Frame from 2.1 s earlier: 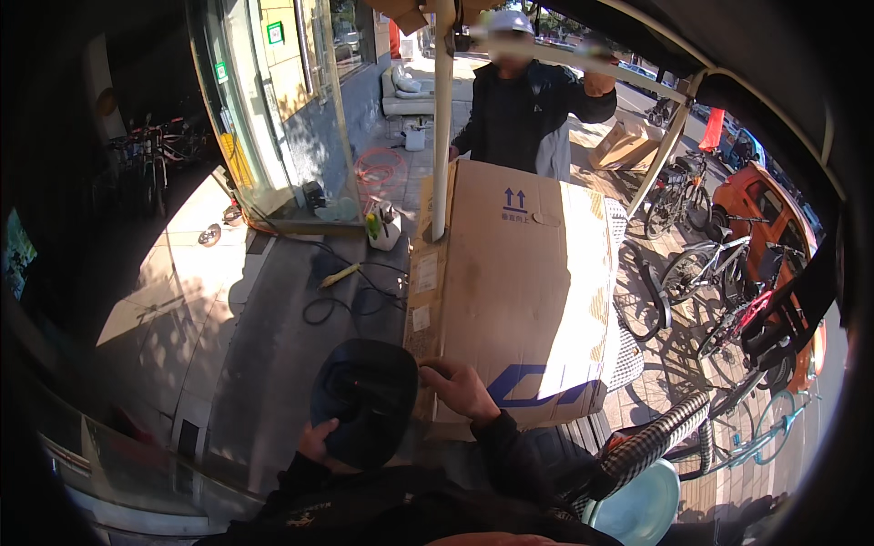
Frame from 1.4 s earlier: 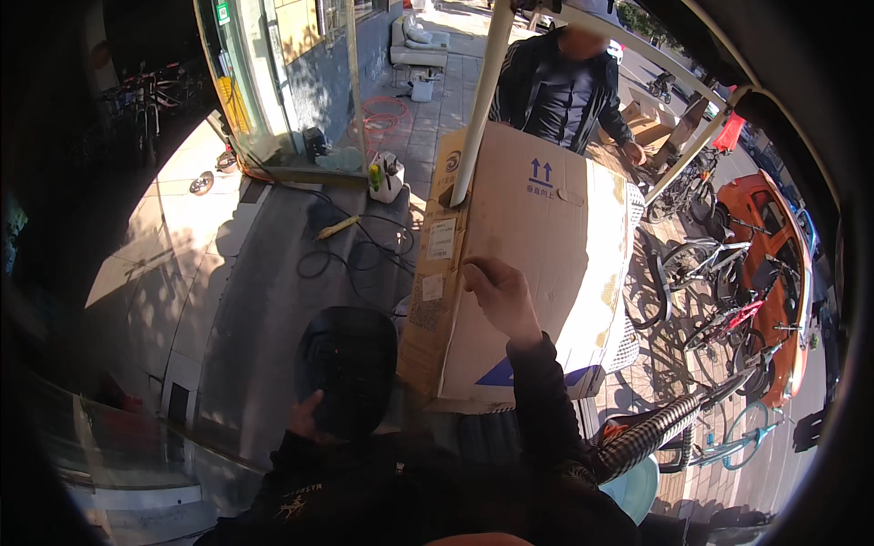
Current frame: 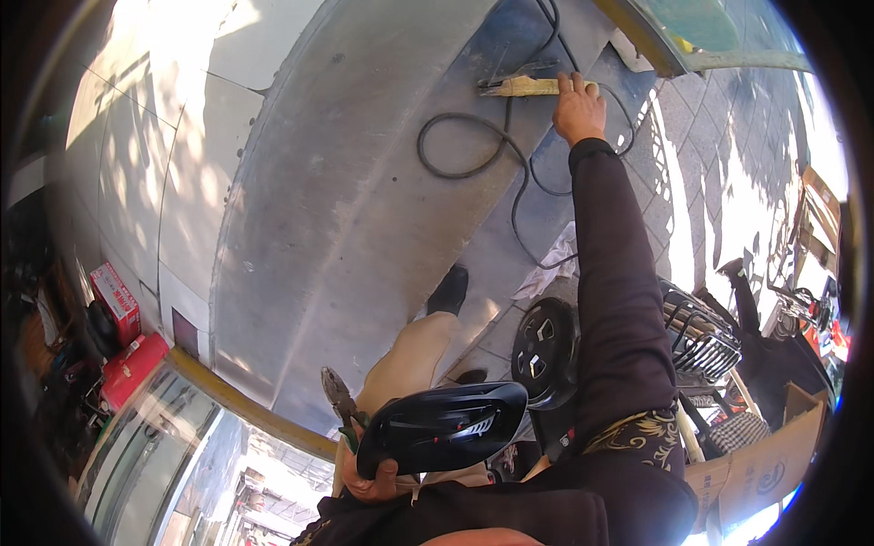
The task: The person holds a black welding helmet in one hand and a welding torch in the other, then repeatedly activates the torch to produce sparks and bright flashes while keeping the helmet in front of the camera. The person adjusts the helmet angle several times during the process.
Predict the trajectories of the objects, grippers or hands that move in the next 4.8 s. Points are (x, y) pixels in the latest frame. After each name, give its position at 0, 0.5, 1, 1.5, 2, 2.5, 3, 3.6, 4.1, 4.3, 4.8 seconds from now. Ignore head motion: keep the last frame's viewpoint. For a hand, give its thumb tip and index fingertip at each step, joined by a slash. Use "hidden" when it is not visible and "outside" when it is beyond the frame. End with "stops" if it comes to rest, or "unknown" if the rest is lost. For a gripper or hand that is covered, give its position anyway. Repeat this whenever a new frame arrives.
black welding helmet: (442, 427) (446, 428) (430, 433) (362, 334) (276, 332) outside outside outside hidden hidden hidden
yellow welding torch with cable: (535, 86) (515, 113) (472, 272) outside outside outside outside hidden hidden hidden hidden
green-handled pliers: (343, 405) (352, 412) (357, 435) (332, 438) (306, 440) (278, 441) stops
left hand: (391, 457)/(395, 426) (394, 463)/(394, 443) (392, 464)/(392, 451) (331, 354)/(336, 348) (273, 357)/(287, 351) outside/(389, 539) outside outside outside outside outside
right hand: (565, 96)/(563, 78) (539, 139)/(544, 127) (492, 295)/(506, 267) (506, 538)/(525, 516) outside outside outside outside outside outside unknown

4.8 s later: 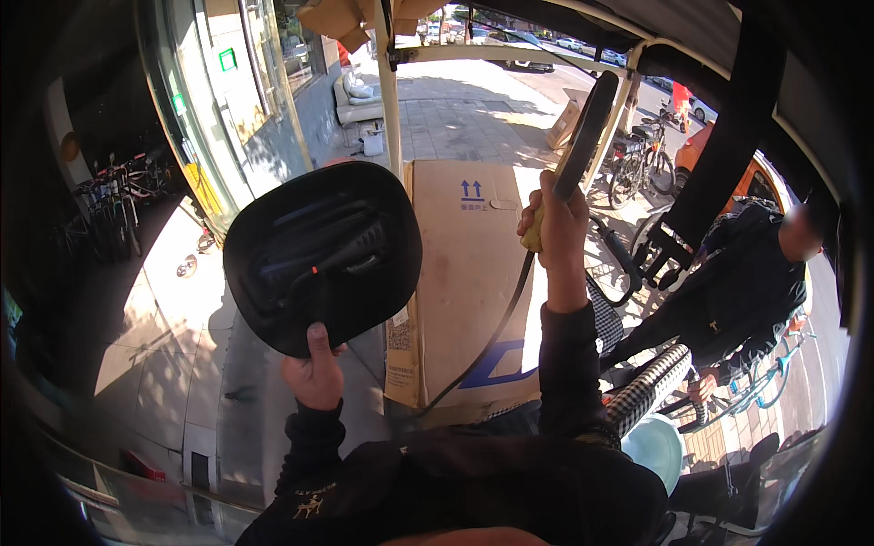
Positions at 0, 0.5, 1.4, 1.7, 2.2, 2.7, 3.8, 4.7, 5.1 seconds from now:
black welding helmet: (322, 258) (345, 240) (451, 205) (467, 219) (405, 241) (394, 221) (426, 189) (446, 193) (455, 202)
yellow welding torch with cable: (574, 157) (527, 178) (550, 101) (554, 109) (529, 151) (522, 161) (542, 97) (556, 93) (559, 91)
left hand: (315, 325)/(329, 325) (331, 316)/(341, 314) (398, 294)/(390, 279) (404, 304)/(397, 284) (370, 313)/(376, 305) (364, 298)/(369, 292) (383, 278)/(382, 268) (393, 283)/(390, 267) (397, 288)/(395, 276)
right hand: (542, 174)/(538, 185) (498, 194)/(496, 204) (504, 202)/(502, 191) (520, 210)/(514, 184) (497, 186)/(497, 189) (493, 193)/(497, 199) (495, 196)/(492, 183) (489, 202)/(498, 187) (497, 204)/(509, 181)

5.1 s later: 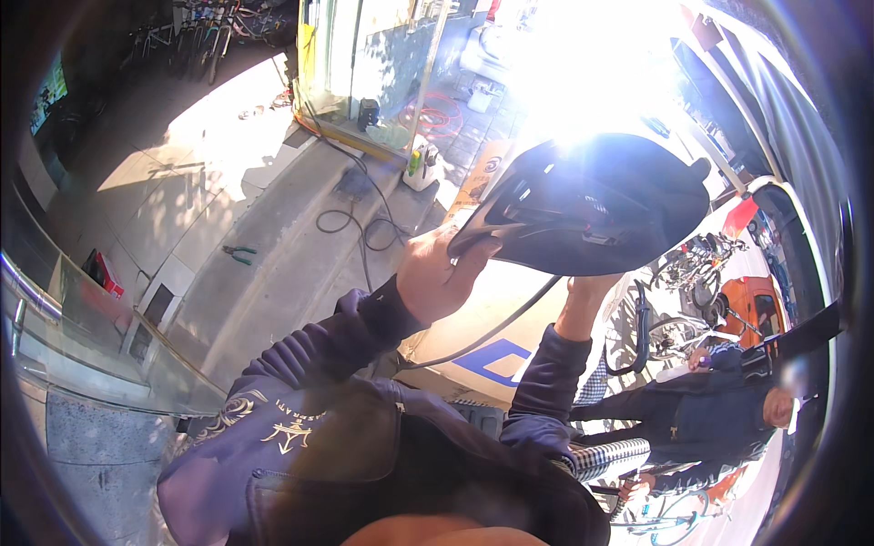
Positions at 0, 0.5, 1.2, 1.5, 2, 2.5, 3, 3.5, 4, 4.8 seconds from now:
black welding helmet: (584, 205) (550, 191) (524, 183) (526, 179) (560, 181) (564, 181) (561, 180) (552, 191) (543, 187) (553, 184)
yellow welding torch with cable: (699, 171) (670, 187) (637, 199) (638, 194) (674, 165) (675, 158) (676, 168) (670, 187) (660, 181) (666, 168)
left hand: (488, 246)/(490, 234) (469, 239)/(471, 229) (459, 227)/(461, 228) (461, 226)/(462, 223) (476, 224)/(477, 221) (479, 225)/(478, 225) (473, 230)/(475, 216) (469, 231)/(469, 227) stops
right hand: (595, 226)/(613, 213) (596, 227)/(599, 214) (588, 213)/(590, 205) (586, 209)/(590, 201) (585, 215)/(592, 205) (581, 220)/(588, 210) (586, 218)/(589, 208) (592, 223)/(595, 211) (583, 219)/(589, 207) (582, 215)/(583, 209)

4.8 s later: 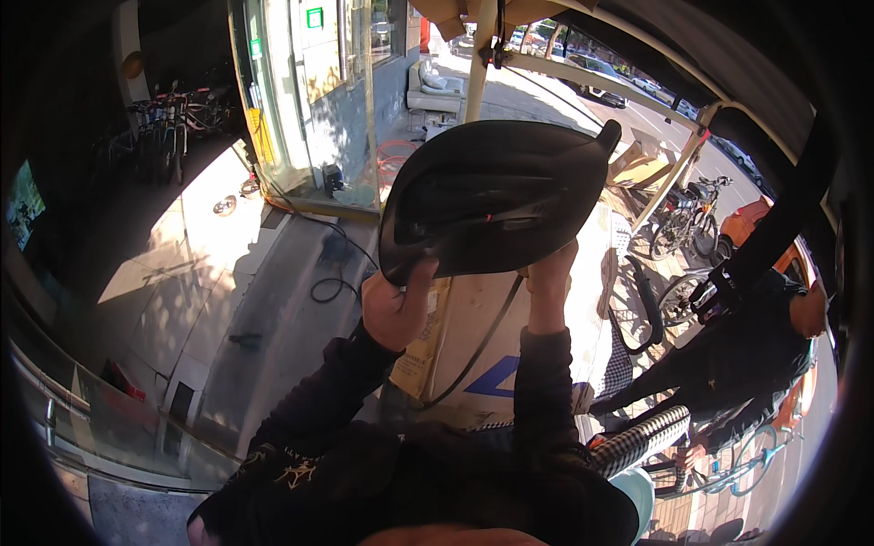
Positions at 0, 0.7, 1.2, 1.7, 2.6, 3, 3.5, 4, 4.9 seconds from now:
black welding helmet: (492, 199) (497, 204) (487, 203) (485, 199) (470, 197) (456, 205) (475, 212) (466, 213) (470, 200)
yellow welding torch with cable: (606, 141) (617, 157) (606, 150) (603, 145) (556, 117) (572, 128) (598, 255) (602, 161) (591, 164)
left hand: (427, 264)/(429, 261) (435, 266)/(436, 259) (428, 264)/(428, 264) (425, 262)/(426, 258) (415, 264)/(420, 258) (403, 268)/(407, 259) (414, 276)/(421, 267) (416, 277)/(422, 266) (423, 265)/(425, 260)
right hand: (540, 216)/(541, 210) (549, 223)/(552, 209) (541, 219)/(544, 210) (536, 218)/(540, 210) (519, 224)/(542, 217) (514, 233)/(544, 222) (569, 255)/(562, 260) (543, 230)/(547, 234) (538, 229)/(541, 230)

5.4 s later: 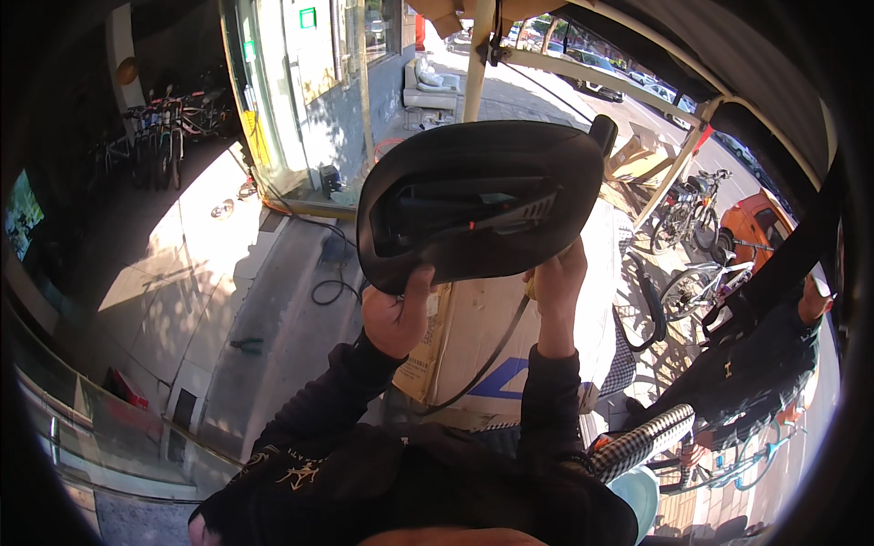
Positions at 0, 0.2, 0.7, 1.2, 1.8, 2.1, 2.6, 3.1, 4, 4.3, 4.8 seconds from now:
black welding helmet: (478, 203) (480, 205) (475, 208) (471, 208) (477, 207) (494, 182) (498, 182) (467, 198) (483, 189) (478, 196) (471, 196)
yellow welding torch with cable: (602, 139) (580, 125) (605, 200) (601, 157) (597, 142) (531, 281) (543, 279) (588, 189) (599, 171) (606, 164) (588, 178)
left hand: (426, 273)/(429, 267) (427, 276)/(431, 270) (422, 279)/(426, 272) (420, 278)/(424, 272) (424, 278)/(428, 271) (436, 261)/(439, 254) (439, 262)/(443, 255) (420, 268)/(426, 265) (429, 261)/(436, 256) stops

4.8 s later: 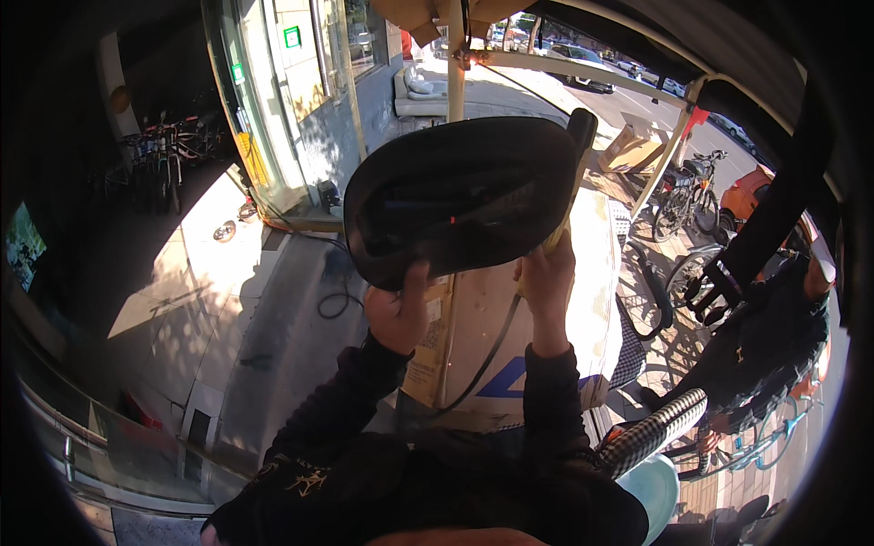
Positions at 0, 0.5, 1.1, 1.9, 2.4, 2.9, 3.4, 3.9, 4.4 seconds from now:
right hand: (527, 227)/(532, 231) (524, 226)/(528, 228) (529, 227)/(531, 235) (530, 231)/(534, 235) (528, 228)/(533, 229) (538, 227)/(543, 231) (534, 223)/(538, 229) (532, 220)/(535, 230) (538, 243)/(537, 228)

